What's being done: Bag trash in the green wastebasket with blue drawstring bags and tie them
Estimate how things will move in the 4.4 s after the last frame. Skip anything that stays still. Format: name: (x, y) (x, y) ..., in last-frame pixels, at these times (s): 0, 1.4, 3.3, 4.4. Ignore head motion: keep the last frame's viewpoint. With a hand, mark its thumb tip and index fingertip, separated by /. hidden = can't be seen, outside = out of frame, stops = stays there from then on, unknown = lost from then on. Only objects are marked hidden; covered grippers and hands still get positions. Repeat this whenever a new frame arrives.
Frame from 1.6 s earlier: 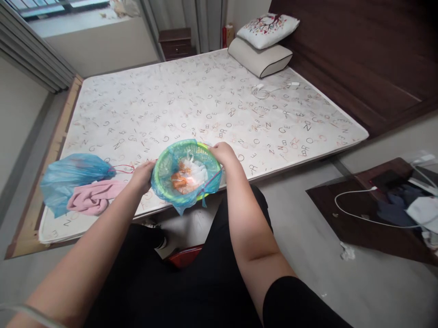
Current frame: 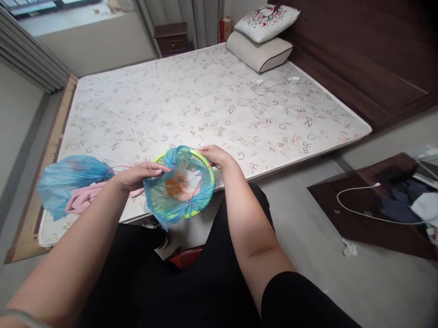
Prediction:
green plastic wastebasket: (183, 184) (189, 176) stops
blue trash bag with red drawstring: (178, 187) (166, 178) (197, 182) (197, 189)
left hand: (164, 173)/(167, 171) (78, 212)/(93, 179) (202, 183)/(199, 186) (211, 177)/(208, 178)
right hand: (195, 152)/(199, 156) (223, 102)/(222, 99) (174, 112)/(187, 119) (172, 132)/(178, 135)

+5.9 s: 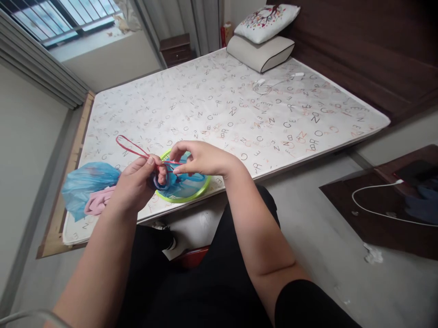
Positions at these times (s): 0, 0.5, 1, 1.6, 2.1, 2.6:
blue trash bag with red drawstring: (183, 181) (182, 180) (185, 179) (184, 181) (185, 167) (180, 176)
left hand: (159, 156)/(161, 165) (162, 157)/(164, 162) (159, 164)/(160, 171) (153, 168)/(161, 168) (163, 173)/(166, 179) (163, 197)/(155, 178)
right hand: (173, 173)/(172, 165) (178, 163)/(185, 171) (172, 161)/(162, 159) (165, 166)/(165, 164) (203, 118)/(198, 130) (192, 150)/(195, 155)

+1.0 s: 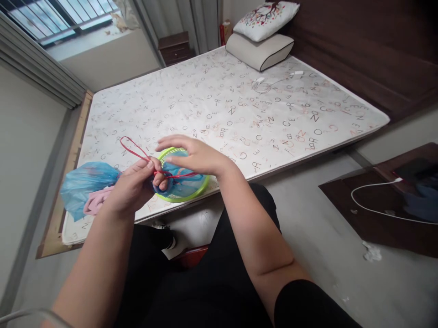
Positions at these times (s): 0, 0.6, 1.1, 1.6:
blue trash bag with red drawstring: (183, 179) (183, 181) (184, 167) (178, 176)
left hand: (157, 164)/(158, 170) (151, 167)/(159, 167) (161, 173)/(164, 178) (162, 196)/(153, 177)
right hand: (170, 161)/(160, 158) (162, 166)/(163, 163) (201, 117)/(196, 129) (190, 149)/(194, 154)

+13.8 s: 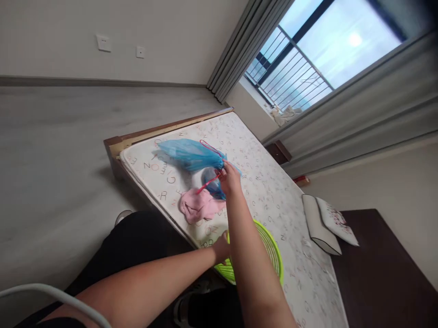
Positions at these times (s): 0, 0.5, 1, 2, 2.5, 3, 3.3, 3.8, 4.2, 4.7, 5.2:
blue trash bag with red drawstring: (192, 155) (219, 199) (228, 198) (225, 193) (225, 196) (222, 194) (221, 193) (223, 194) (223, 196) (222, 193) (224, 197)
right hand: (223, 165)/(221, 161) (245, 234)/(248, 226) (235, 232)/(237, 231) (235, 220)/(239, 213) (237, 227)/(233, 225) (238, 220)/(236, 223) (238, 221)/(239, 225) (235, 221)/(239, 220) (237, 219)/(241, 220) (229, 222)/(230, 220) (243, 222)/(246, 217)

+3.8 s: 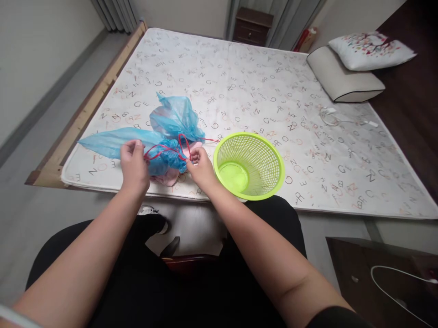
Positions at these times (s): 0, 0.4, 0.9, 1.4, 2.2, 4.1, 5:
blue trash bag with red drawstring: (134, 147) (135, 149) (134, 146) (139, 149) (146, 158) (165, 163) (173, 164)
left hand: (141, 139)/(141, 144) (184, 163)/(177, 158) (161, 156)/(152, 153) (164, 154)/(160, 154) (166, 162)/(167, 148) (144, 153)/(143, 156) (137, 136)/(153, 148)
right hand: (186, 160)/(191, 155) (183, 156)/(193, 154) (183, 165)/(185, 163) (198, 154)/(200, 145) (176, 166)/(179, 153) (201, 155)/(198, 146) (192, 164)/(191, 156)

